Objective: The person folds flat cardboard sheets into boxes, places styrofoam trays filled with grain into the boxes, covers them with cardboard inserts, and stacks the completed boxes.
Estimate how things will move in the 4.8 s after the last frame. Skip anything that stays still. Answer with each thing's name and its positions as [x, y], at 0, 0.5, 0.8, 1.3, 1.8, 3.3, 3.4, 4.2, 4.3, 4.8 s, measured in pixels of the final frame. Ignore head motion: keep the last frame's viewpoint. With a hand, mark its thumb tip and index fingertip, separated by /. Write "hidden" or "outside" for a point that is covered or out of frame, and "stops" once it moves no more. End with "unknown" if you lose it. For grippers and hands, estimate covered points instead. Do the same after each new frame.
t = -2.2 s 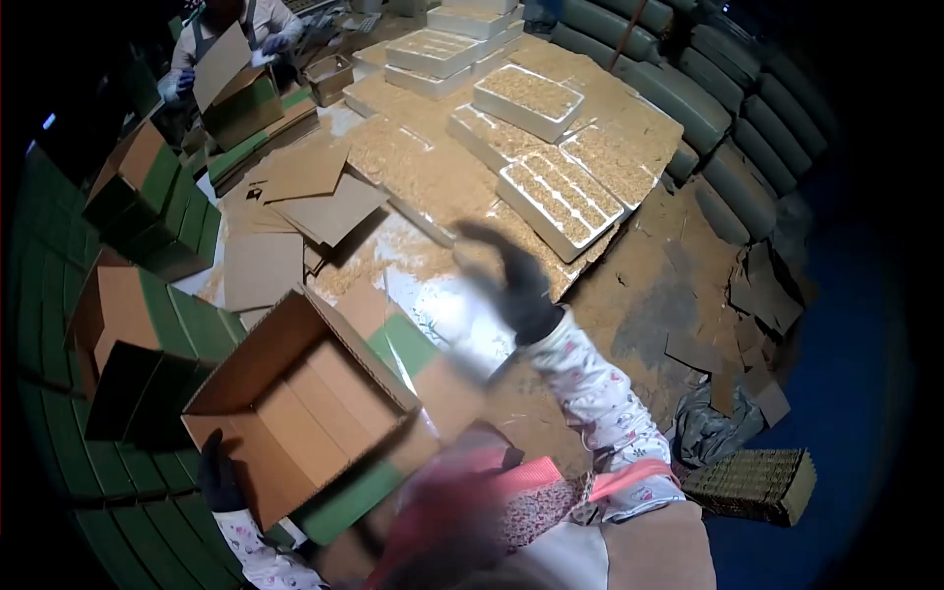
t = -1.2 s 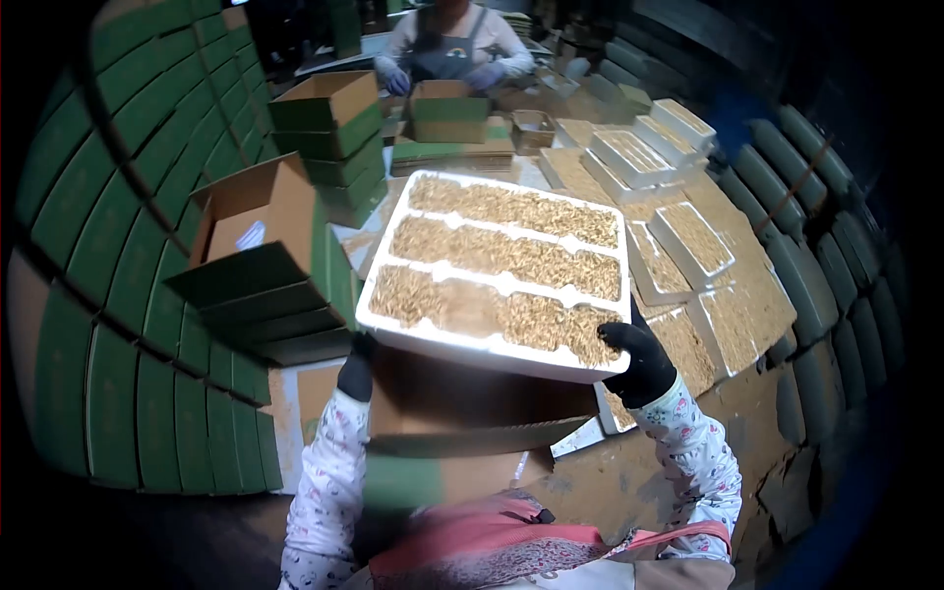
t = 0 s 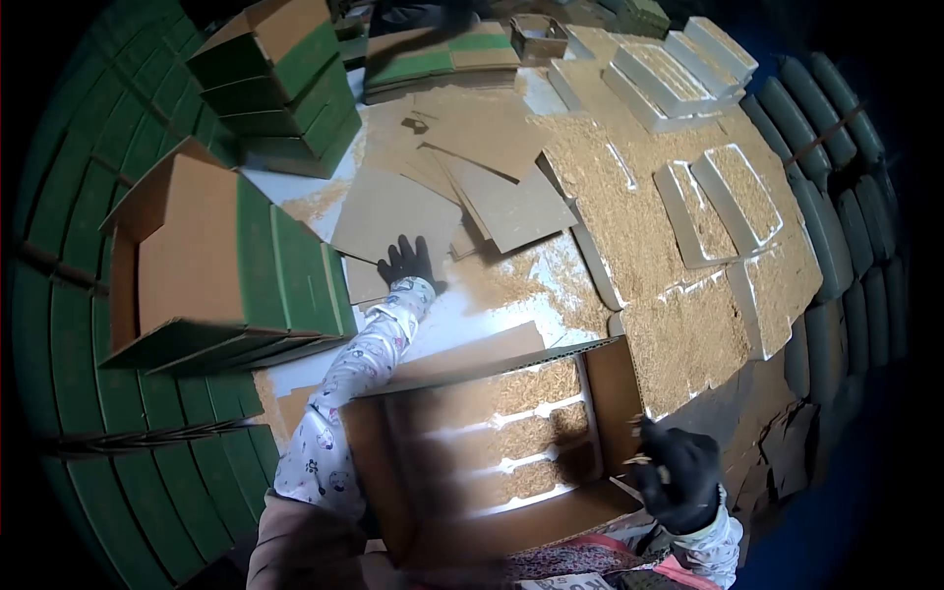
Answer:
green and brown cardboard box: [494, 450] [494, 450] [494, 450] [494, 450] [494, 450] [494, 450] [494, 450] [530, 498] [520, 488] [512, 388]
brown cardboard insert sheet: [391, 221] [400, 226] [424, 241] [456, 258] [275, 215] [536, 438] [526, 442] [500, 481] stops
small printed packet: hidden hidden hidden hidden hidden [588, 382] [586, 381] [562, 475] stops
left hand: [440, 285]/[418, 238] [428, 279]/[423, 270] [437, 296]/[427, 292] [468, 289]/[465, 288] [146, 235]/[142, 206] [588, 483]/[589, 482] [591, 477]/[592, 475] [413, 572]/[413, 521] [433, 555]/[443, 500] [422, 466]/[403, 427]
right hand: [640, 459]/[644, 421] [628, 382]/[631, 365] [601, 379]/[602, 368] [569, 386]/[596, 356] [577, 403]/[607, 376] [580, 394]/[587, 387] [581, 391]/[587, 385] [660, 473]/[658, 433] [622, 493]/[615, 436] [594, 391]/[584, 374]

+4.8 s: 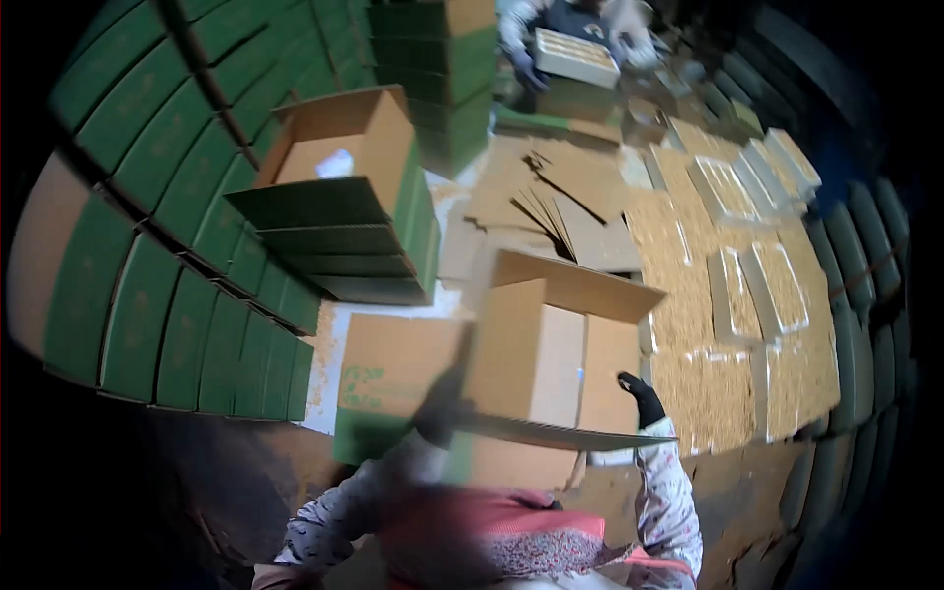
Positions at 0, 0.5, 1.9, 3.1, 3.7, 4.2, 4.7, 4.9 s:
green and brown cardboard box: [558, 354] [422, 114] [320, 124] stops
green and brown cardboard box: [406, 383] [406, 383] [438, 409] [379, 423] [425, 376] [418, 391] [466, 370] [479, 353]
left hand: [460, 396]/[456, 364] [269, 205]/[267, 216] [338, 382]/[315, 370] [403, 488]/[415, 458] [433, 414]/[432, 370] [410, 439]/[409, 374] [378, 466]/[381, 430] [379, 341]/[389, 309]
right hand: [617, 387]/[612, 373] [489, 145]/[475, 146] [526, 309]/[523, 305] [406, 477]/[388, 417] [483, 423]/[487, 410] [546, 346]/[584, 313] [490, 461]/[475, 446] [551, 455]/[563, 422]

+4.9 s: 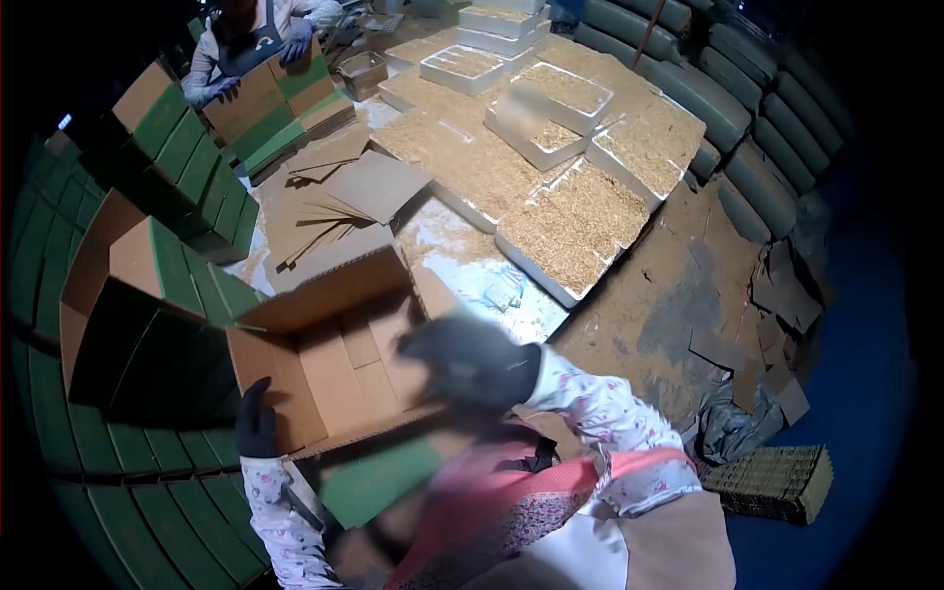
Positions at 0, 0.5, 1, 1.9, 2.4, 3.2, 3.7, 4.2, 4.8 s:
green and brown cardboard box: [336, 354] [355, 350] [354, 345] [401, 335] [399, 353] [399, 353] [399, 353] [392, 336] [393, 237]
white foam tray of grain: [572, 229] [576, 227] [468, 165] [384, 345] [398, 343] [398, 343] hidden hidden hidden
brown cardboard insert sheet: [336, 254] [336, 254] [336, 254] [336, 254] [345, 268] [350, 272] [404, 331] [399, 359] [399, 359]
small printed packet: hidden hidden hidden hidden hidden [497, 288] [428, 222] [399, 320] [399, 320]
left hand: [268, 414]/[254, 384] [270, 402]/[262, 375] [269, 378]/[259, 347] [302, 407]/[272, 354] [323, 270]/[300, 242] [302, 289]/[298, 282] [395, 427]/[393, 421] [378, 409]/[359, 347] [273, 384]/[252, 355]
right hand: [435, 376]/[410, 344] [583, 272]/[598, 273] [562, 196]/[534, 190] [456, 317]/[454, 263] [477, 222]/[468, 208] [491, 301]/[497, 290] [458, 246]/[458, 237] [463, 337]/[419, 284] [473, 230]/[462, 230]

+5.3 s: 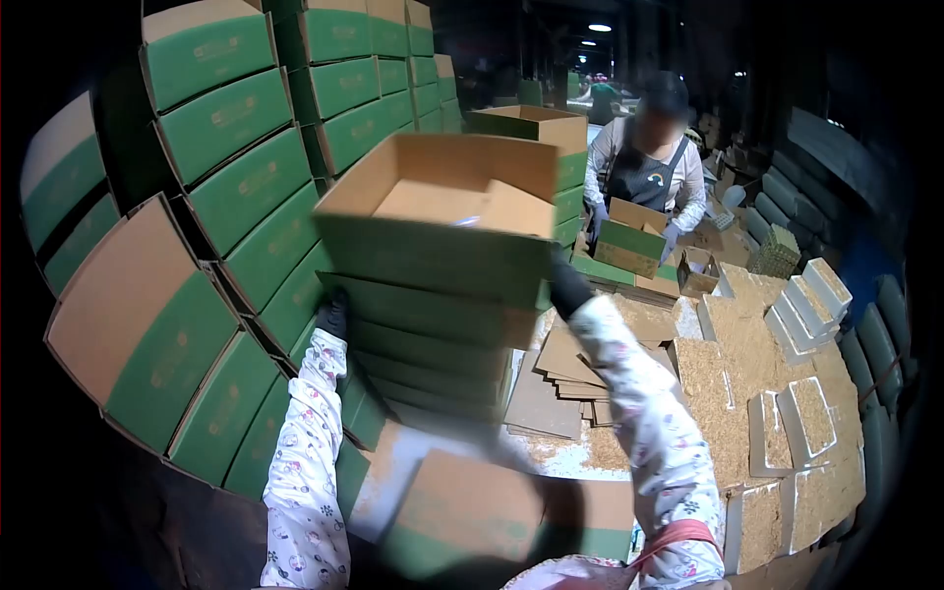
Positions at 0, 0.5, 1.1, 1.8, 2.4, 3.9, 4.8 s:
green and brown cardboard box: [440, 221] [418, 209] stops
green and brown cardboard box: [501, 516] [501, 516] [529, 559] [544, 540] [532, 537] [560, 504] [609, 503]
white foam tray of grain: [717, 448] [717, 448] [717, 448] [717, 448] [717, 448] [705, 453] [599, 507]
left hand: [338, 292]/[341, 295] [385, 429]/[372, 414] [496, 541]/[476, 506] [502, 587]/[512, 534] [520, 569]/[535, 525] [526, 477]/[533, 464] [529, 498]/[541, 457]
right hand: [537, 253]/[538, 236] [610, 471]/[631, 449] [639, 563]/[602, 566] [634, 528]/[630, 513] [610, 507]/[636, 489] [727, 483]/[716, 478] [655, 545]/[678, 498]

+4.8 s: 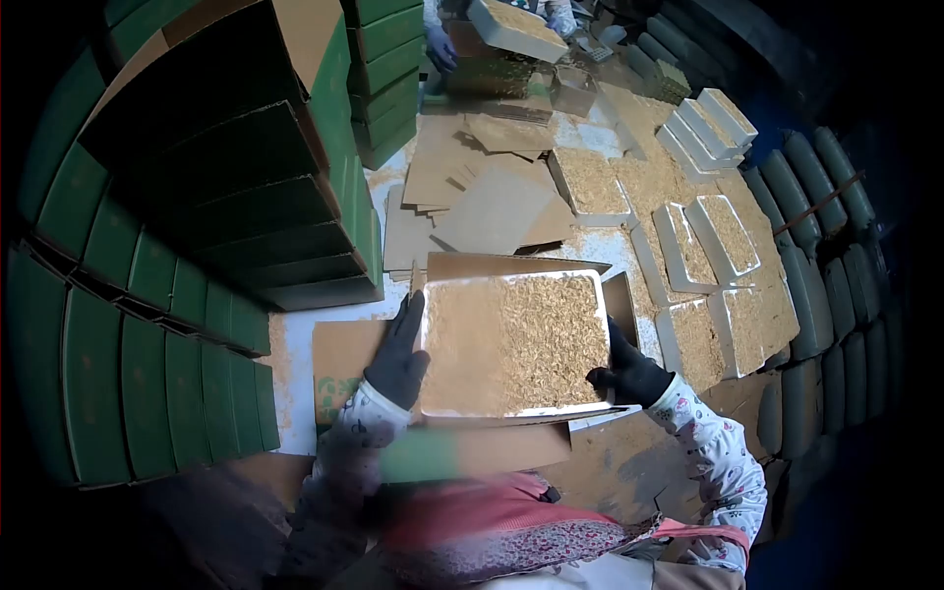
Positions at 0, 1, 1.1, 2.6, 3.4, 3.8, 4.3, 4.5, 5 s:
green and brown cardboard box: [524, 336] [474, 380] [474, 380] [497, 345] outside outside [201, 8] stops
white foam tray of grain: [513, 344] [474, 362] [474, 362] hidden hidden hidden hidden hidden hidden
brown cardboard insert sheet: [494, 211] [489, 225] [493, 226] [519, 352] hidden hidden hidden hidden hidden
small printed packet: hidden [585, 353] [578, 357] [528, 339] hidden hidden hidden hidden hidden
green and brown cardboard box: [450, 442] [450, 442] [450, 442] [450, 442] [450, 442] [450, 442] [450, 442] [450, 442] [416, 395]
left hand: [423, 352]/[418, 296] [444, 237]/[431, 224] [447, 229]/[438, 222] [452, 400]/[423, 341] [147, 146]/[152, 150] [129, 140]/[127, 148] [210, 257]/[189, 254] [224, 262]/[205, 261] [234, 268]/[213, 260]
right hand: [593, 379]/[603, 319] [580, 363]/[600, 353] [570, 364]/[587, 356] [564, 350]/[585, 306] outside [337, 6]/outside [393, 250]/[390, 232] [414, 258]/[411, 243] [512, 331]/[528, 305]

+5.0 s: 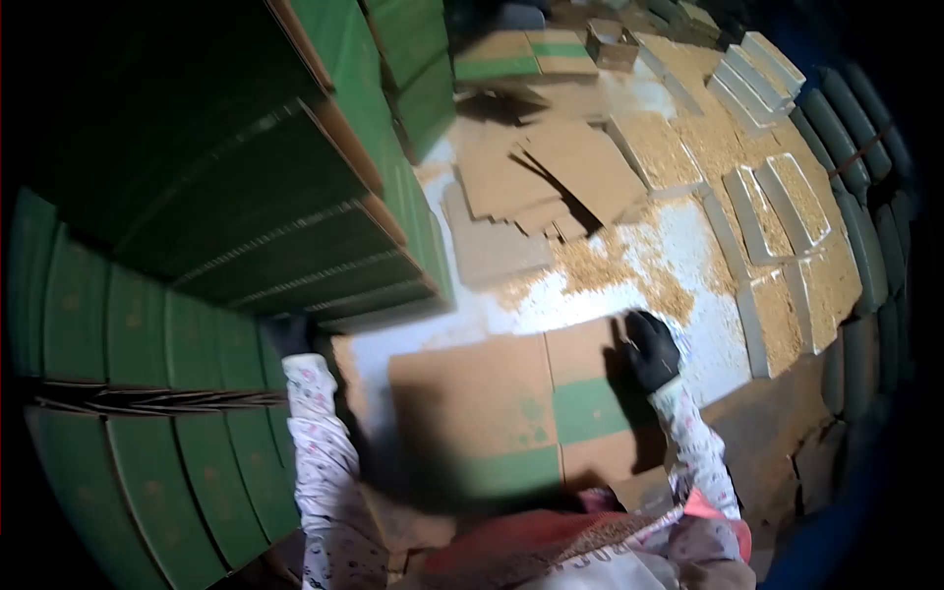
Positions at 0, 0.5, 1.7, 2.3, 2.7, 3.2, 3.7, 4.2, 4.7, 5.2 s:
green and brown cardboard box: [516, 413] [523, 407] [702, 410] [658, 464] [591, 360] [621, 348] [589, 348] [580, 356] [659, 320] [663, 350]
white foam tray of grain: [653, 152] [653, 152] [653, 152] [653, 152] [653, 152] [653, 152] [650, 159] [654, 156] [722, 183] [681, 329]
left hand: [296, 310]/[270, 304] [409, 432]/[424, 432] [668, 496]/[631, 503] [700, 452]/[684, 380] [604, 431]/[604, 390] [590, 344]/[595, 322] [603, 329]/[602, 313] [556, 345]/[567, 328] [582, 265]/[585, 247] [619, 336]/[602, 282]
right hand: [617, 347]/[632, 318] [641, 376]/[661, 356] [773, 276]/[775, 249] [720, 349]/[718, 337] [681, 427]/[672, 383] [722, 162]/[721, 158] [643, 193]/[648, 191] [660, 172]/[667, 183] [795, 266]/[792, 250] [747, 369]/[743, 352]

